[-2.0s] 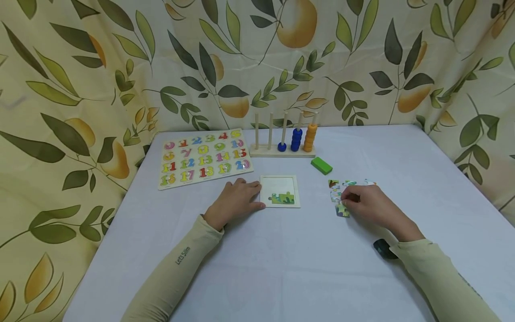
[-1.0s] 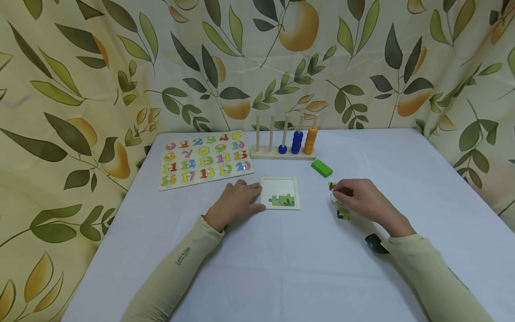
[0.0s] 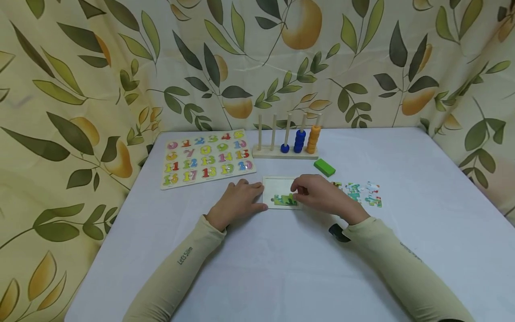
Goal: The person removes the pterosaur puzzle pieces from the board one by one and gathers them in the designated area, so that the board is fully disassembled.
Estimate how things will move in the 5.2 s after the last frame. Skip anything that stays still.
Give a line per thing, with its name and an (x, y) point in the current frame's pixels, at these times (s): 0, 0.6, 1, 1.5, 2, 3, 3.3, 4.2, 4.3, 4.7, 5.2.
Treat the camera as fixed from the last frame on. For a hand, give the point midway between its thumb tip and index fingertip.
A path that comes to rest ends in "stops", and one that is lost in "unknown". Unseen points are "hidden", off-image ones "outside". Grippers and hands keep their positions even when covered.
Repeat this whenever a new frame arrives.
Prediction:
right hand: (302, 195) (292, 197) (289, 198) (287, 200) (287, 202) (285, 201) (285, 199) (290, 196) (292, 196) (294, 194) (295, 191)

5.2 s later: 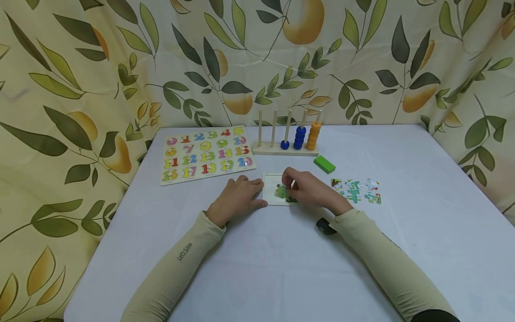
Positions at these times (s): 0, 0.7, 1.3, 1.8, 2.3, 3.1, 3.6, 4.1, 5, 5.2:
green jigsaw edge piece: (282, 191) (286, 189) (299, 191) (316, 192) (332, 194) (359, 197) (364, 204) (366, 212) (362, 212) (362, 212)
right hand: (295, 188) (298, 185) (312, 188) (326, 189) (341, 190) (369, 191) (373, 198) (373, 207) (368, 206) (369, 206)

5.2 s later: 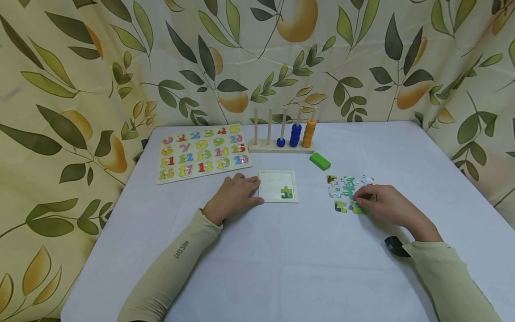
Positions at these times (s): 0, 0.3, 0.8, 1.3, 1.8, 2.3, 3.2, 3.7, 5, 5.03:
right hand: (364, 202) (363, 199) (355, 194) (330, 190) (315, 185) (304, 182) (296, 191) (297, 193) (298, 187) (298, 187)

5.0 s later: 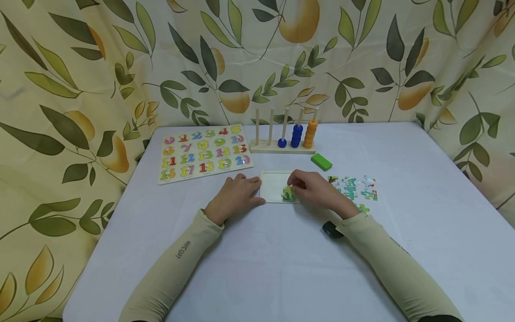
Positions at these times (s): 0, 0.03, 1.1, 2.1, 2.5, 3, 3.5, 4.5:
green jigsaw corner piece: (288, 193) (288, 193) (308, 195) (340, 193) (352, 191) (365, 193) (377, 198) (382, 211)
right hand: (299, 187) (300, 187) (320, 190) (350, 188) (360, 185) (375, 187) (389, 192) (391, 205)

